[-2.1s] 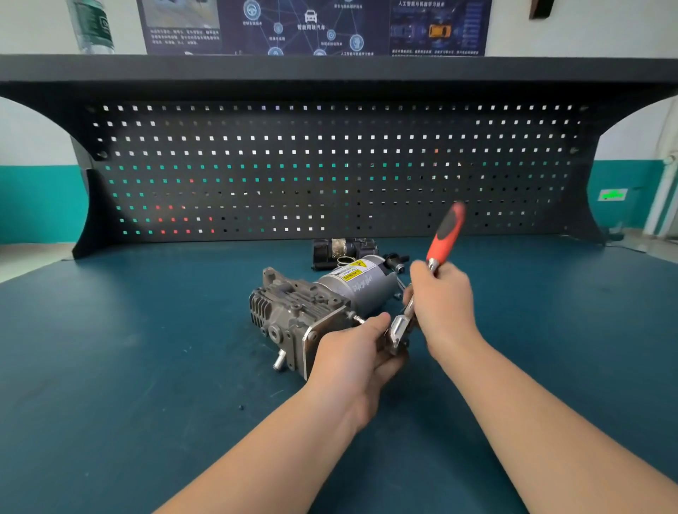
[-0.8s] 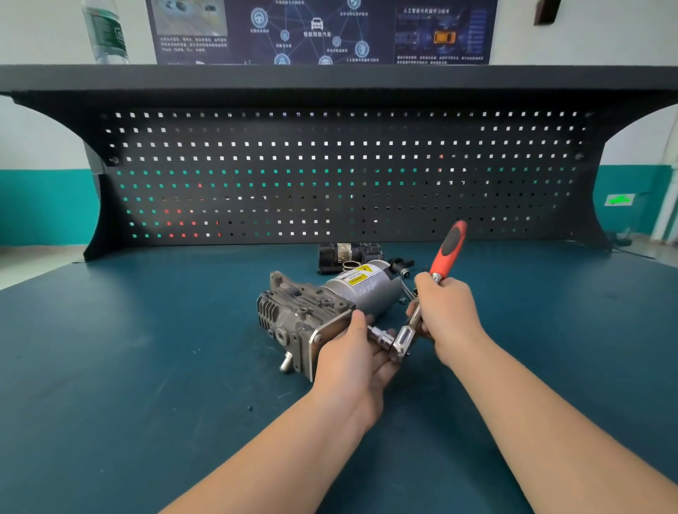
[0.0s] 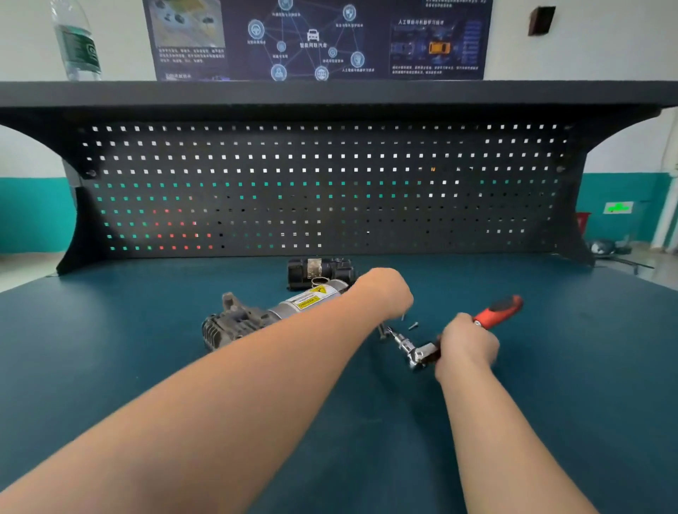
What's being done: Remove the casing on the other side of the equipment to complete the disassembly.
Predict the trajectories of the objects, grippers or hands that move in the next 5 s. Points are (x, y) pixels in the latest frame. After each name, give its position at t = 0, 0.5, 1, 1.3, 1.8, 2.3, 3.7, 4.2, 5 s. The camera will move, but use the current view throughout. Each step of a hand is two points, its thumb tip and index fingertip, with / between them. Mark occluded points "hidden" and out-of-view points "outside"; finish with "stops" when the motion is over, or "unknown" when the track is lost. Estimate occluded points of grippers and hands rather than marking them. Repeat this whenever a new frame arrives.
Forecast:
ratchet wrench with red handle: (464, 331) (460, 324) (394, 315) (357, 320) (376, 330) (371, 320) (347, 298) (336, 289) (354, 319)
grey air compressor with motor: (273, 316) (273, 316) (273, 316) (278, 331) (259, 342) (262, 319) (252, 318) (243, 326) (243, 326)
square metal cover plate: (266, 368) (266, 368) (266, 368) (272, 382) (268, 385) (280, 351) (283, 347) (264, 354) (264, 354)
left hand: (395, 291)/(392, 301) (403, 319)/(391, 327) (291, 247)/(288, 259) (268, 355)/(289, 318) (264, 393)/(274, 335) (294, 361)/(287, 308) (287, 362)/(289, 304) (260, 385)/(272, 402) (303, 360)/(315, 373)
right hand: (458, 320)/(449, 331) (454, 316)/(447, 326) (382, 305)/(379, 317) (344, 308)/(342, 331) (365, 327)/(365, 336) (356, 310)/(354, 326) (337, 290)/(337, 308) (321, 265)/(324, 299) (345, 295)/(339, 316)

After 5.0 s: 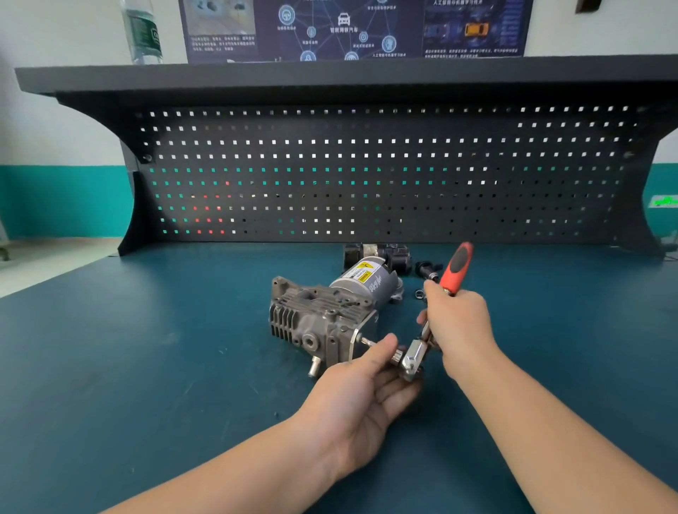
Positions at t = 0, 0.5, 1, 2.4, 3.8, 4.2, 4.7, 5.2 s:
ratchet wrench with red handle: (441, 302) (444, 280) (435, 277) (437, 298) (433, 304) (415, 289) (431, 279) (437, 275)
left hand: (402, 340)/(415, 353) (408, 340)/(424, 354) (410, 343)/(428, 359) (398, 341)/(420, 357) (392, 338)/(409, 353) (394, 336)/(413, 351) (394, 336)/(410, 351) (401, 335)/(411, 346)
right hand: (429, 278)/(426, 299) (427, 256)/(425, 278) (410, 256)/(420, 280) (425, 271)/(421, 295) (422, 279)/(418, 300) (389, 275)/(398, 292) (405, 261)/(417, 286) (412, 253)/(417, 279)

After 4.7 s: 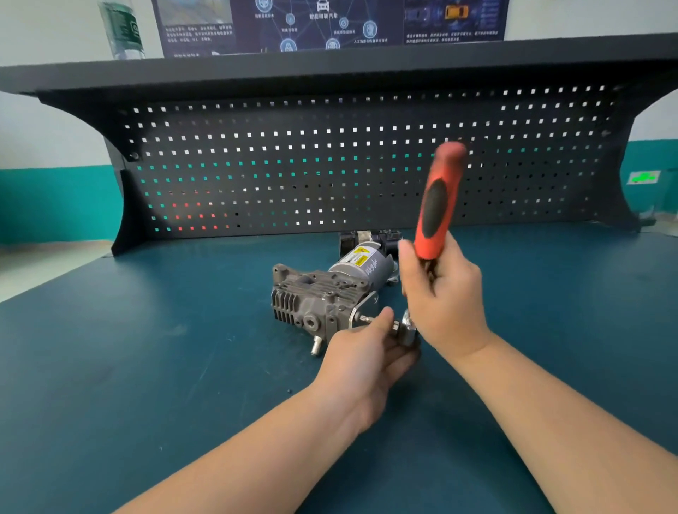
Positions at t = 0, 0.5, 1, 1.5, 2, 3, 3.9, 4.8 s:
ratchet wrench with red handle: (428, 254) (434, 251) (437, 260) (425, 288) (424, 290) (432, 257) (423, 250) (425, 291)
right hand: (404, 239)/(416, 262) (410, 231)/(415, 256) (423, 241)/(419, 265) (413, 272)/(410, 288) (412, 271)/(411, 284) (416, 245)/(420, 265) (402, 234)/(414, 261) (413, 275)/(414, 285)

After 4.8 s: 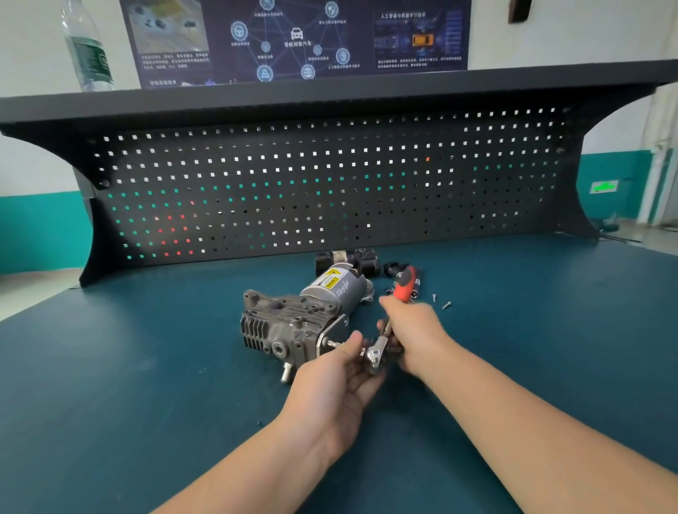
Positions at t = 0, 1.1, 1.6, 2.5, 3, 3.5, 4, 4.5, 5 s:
ratchet wrench with red handle: (394, 311) (396, 298) (395, 277) (394, 271) (397, 280) (393, 306) (395, 311) (396, 286) (388, 270)
right hand: (382, 295)/(383, 306) (386, 284)/(386, 301) (379, 258)/(383, 283) (375, 254)/(384, 282) (382, 268)/(385, 290) (381, 295)/(381, 306) (383, 298)/(384, 307) (386, 274)/(386, 292) (371, 257)/(378, 286)

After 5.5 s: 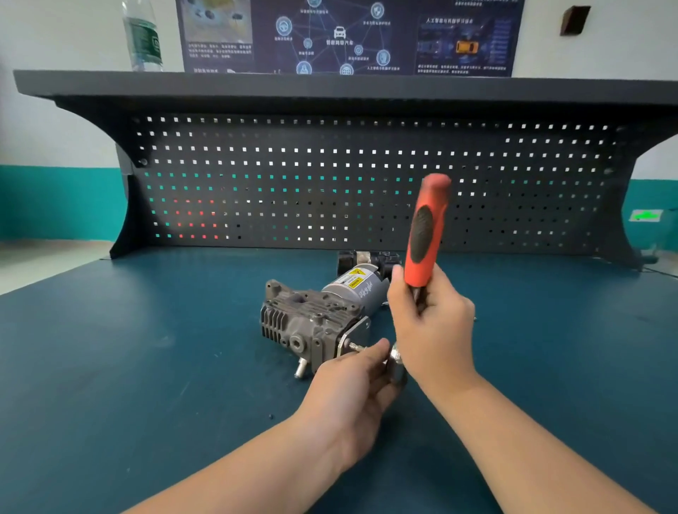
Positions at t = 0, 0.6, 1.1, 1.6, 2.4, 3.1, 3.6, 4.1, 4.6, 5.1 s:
ratchet wrench with red handle: (416, 283) (431, 281) (416, 281) (418, 280) (473, 321) (465, 324) stops
grey air compressor with motor: (323, 309) (323, 309) (323, 309) (323, 309) (323, 309) (323, 309) (323, 309) (321, 309) (311, 299) (303, 307)
square metal cover plate: (354, 335) (354, 335) (354, 335) (354, 335) (358, 333) (356, 331) (354, 330) (352, 329) (301, 332) (276, 333)
small silver screw: (347, 344) (347, 344) (347, 344) hidden hidden hidden hidden (409, 269) hidden hidden
left hand: (394, 347)/(404, 349) (389, 345)/(398, 347) (393, 348)/(402, 352) (373, 326)/(386, 337) (357, 340)/(373, 338) (356, 342)/(369, 346) (360, 349)/(368, 349) (351, 328)/(372, 338) (299, 329)/(310, 332) (267, 310)/(285, 317)
right hand: (394, 270)/(408, 300) (405, 266)/(416, 298) (393, 270)/(407, 302) (403, 264)/(411, 298) (470, 311)/(470, 319) (448, 294)/(439, 299) (343, 344)/(326, 339) (410, 272)/(408, 269) (395, 286)/(399, 276) (293, 267)/(316, 301)

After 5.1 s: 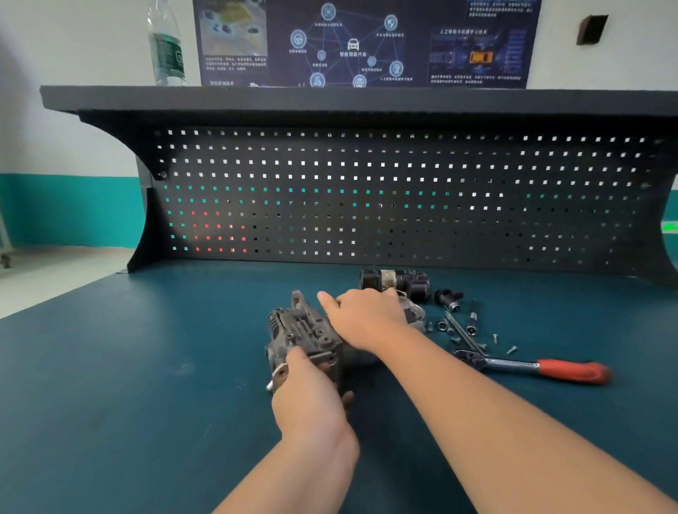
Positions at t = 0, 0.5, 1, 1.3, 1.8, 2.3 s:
grey air compressor with motor: (334, 337) (351, 346) (354, 342) (354, 343) (353, 343) (344, 346)
square metal cover plate: (307, 369) (270, 364) (259, 358) (253, 355) (319, 363) (436, 253)
left hand: (298, 342)/(318, 350) (283, 341)/(298, 357) (260, 360)/(290, 362) (260, 351)/(256, 353) (272, 352)/(271, 348) (397, 361)/(405, 365)
right hand: (322, 291)/(345, 329) (310, 366)/(294, 339) (310, 369)/(299, 349) (306, 371)/(299, 348) (320, 375)/(338, 359) (451, 257)/(448, 257)

